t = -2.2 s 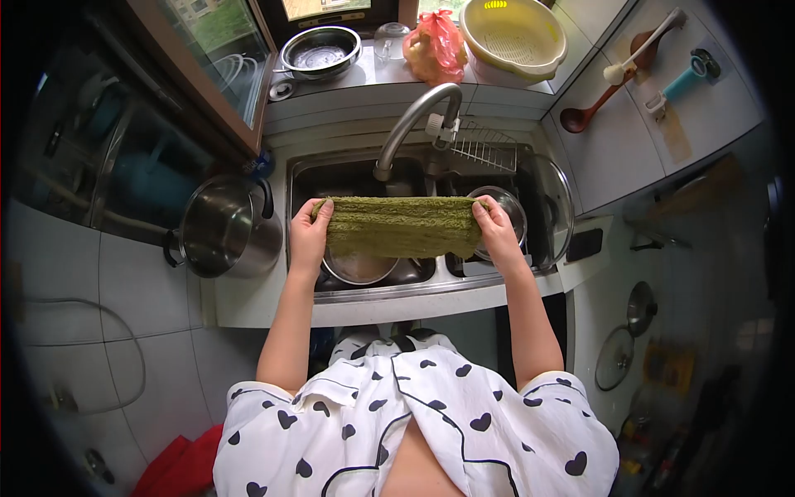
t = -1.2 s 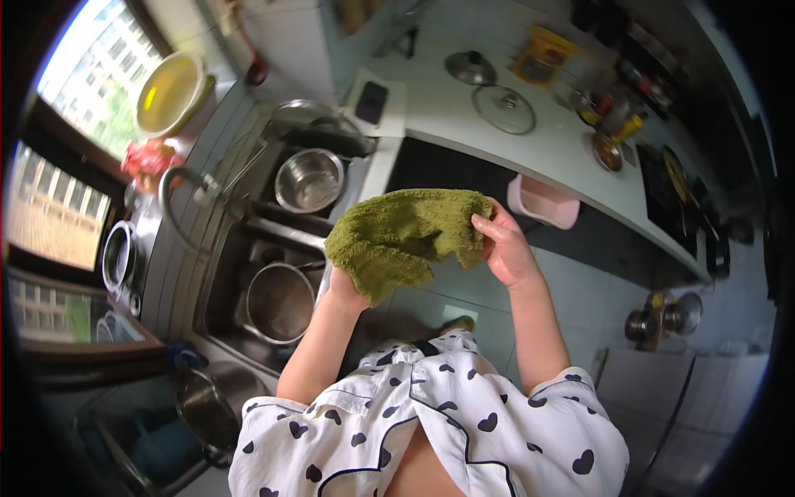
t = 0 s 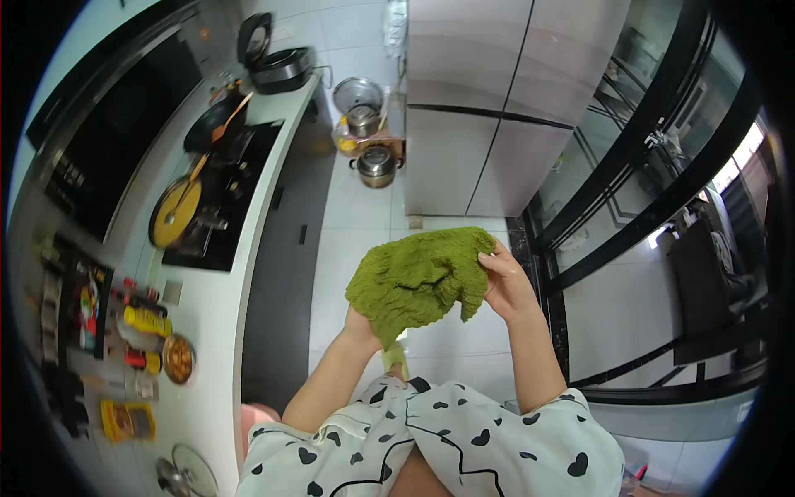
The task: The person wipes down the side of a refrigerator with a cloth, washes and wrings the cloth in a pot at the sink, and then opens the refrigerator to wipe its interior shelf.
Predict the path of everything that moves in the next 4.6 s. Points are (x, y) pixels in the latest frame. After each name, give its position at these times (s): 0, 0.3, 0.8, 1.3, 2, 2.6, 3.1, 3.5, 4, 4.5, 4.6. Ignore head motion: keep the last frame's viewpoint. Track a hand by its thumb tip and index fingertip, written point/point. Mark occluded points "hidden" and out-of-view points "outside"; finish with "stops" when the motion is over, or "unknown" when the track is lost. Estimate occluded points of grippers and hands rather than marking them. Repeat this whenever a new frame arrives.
green cloth: (419, 276) (438, 188) (512, 113) (530, 92) (504, 112) (501, 119) (500, 120) (503, 129) (502, 130) (499, 123) (502, 120)
upper left refrigerator door: (465, 52) (465, 52) (465, 52) (465, 52) (441, 34) (435, 35) (437, 35) (440, 32) (436, 36) stops
upper right refrigerator door: (565, 60) (565, 60) (565, 60) (565, 60) (553, 41) (556, 44) (556, 45) (560, 48) (563, 47) (570, 50) (575, 51)
left hand: (376, 266)/(407, 254) (396, 168)/(421, 171) (507, 108)/(508, 105) (529, 93)/(520, 79) (491, 118)/(490, 116) (493, 117)/(497, 116) (492, 118)/(495, 116) (495, 121)/(498, 121) (497, 136)/(502, 139) (503, 131)/(502, 131) (500, 138)/(498, 136)
right hand: (481, 254)/(472, 233) (493, 185)/(489, 170) (526, 106)/(515, 99) (536, 89)/(531, 85) (513, 108)/(506, 108) (511, 115)/(502, 113) (509, 117)/(501, 114) (513, 127)/(503, 123) (504, 120)/(499, 114) (503, 112)/(514, 103) (507, 110)/(518, 103)

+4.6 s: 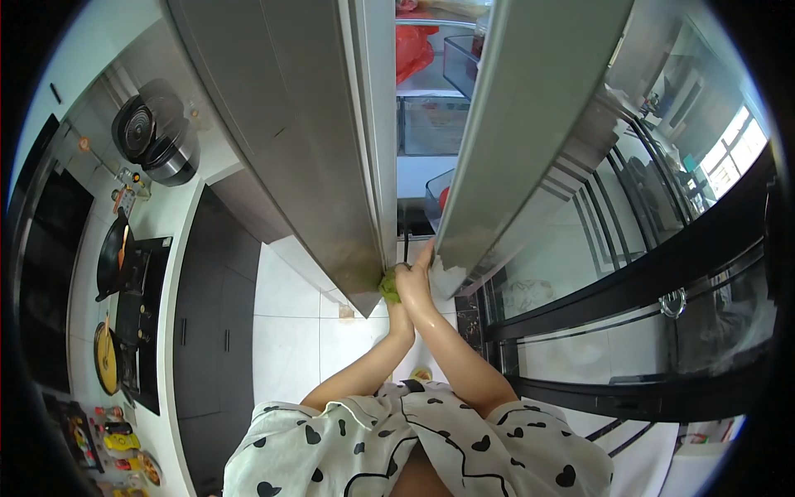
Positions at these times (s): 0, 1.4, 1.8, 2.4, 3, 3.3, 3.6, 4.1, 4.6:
green cloth: (389, 287) (439, 263) (441, 257) (388, 264) (470, 228) (486, 241) (470, 224) (418, 147) (394, 114)
upper left refrigerator door: (273, 143) (175, 179) (177, 163) (152, 197) (134, 211) stops
upper right refrigerator door: (559, 149) (628, 185) (632, 182) (632, 182) (641, 167) (661, 174) (669, 176) (664, 197) (664, 197)
left hand: (402, 287)/(404, 276) (425, 264)/(423, 238) (410, 236)/(420, 212) (349, 260)/(358, 239) (457, 233)/(453, 198) (464, 238)/(465, 210) (447, 209)/(450, 200) (404, 107)/(408, 112) (370, 82)/(382, 83)
right hand: (400, 264)/(431, 235) (453, 248)/(448, 224) (461, 245)/(452, 220) (405, 248)/(393, 222) (483, 212)/(469, 186) (503, 228)/(487, 201) (486, 209)/(472, 183) (440, 135)/(439, 128) (421, 98)/(413, 99)

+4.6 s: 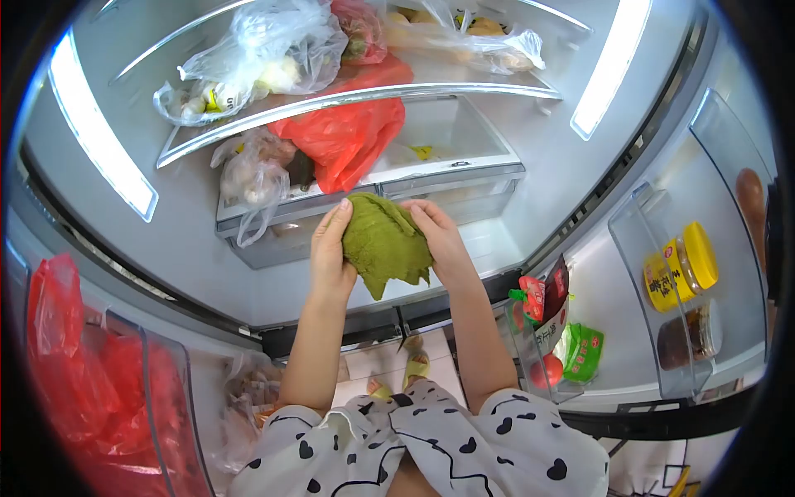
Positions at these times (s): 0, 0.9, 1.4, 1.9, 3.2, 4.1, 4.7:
green cloth: (384, 242) (454, 156) (504, 130) (435, 130) hidden hidden hidden
left hand: (345, 203)/(360, 200) (455, 181)/(452, 153) (450, 165)/(455, 151) (432, 132)/(438, 118) (441, 116)/(442, 107) (448, 110)/(446, 107) (453, 100)/(449, 97)
right hand: (413, 209)/(401, 207) (478, 158)/(455, 143) (503, 115)/(511, 111) (417, 147)/(414, 140) (429, 112)/(427, 103) (451, 121)/(455, 109) (452, 101)/(456, 93)

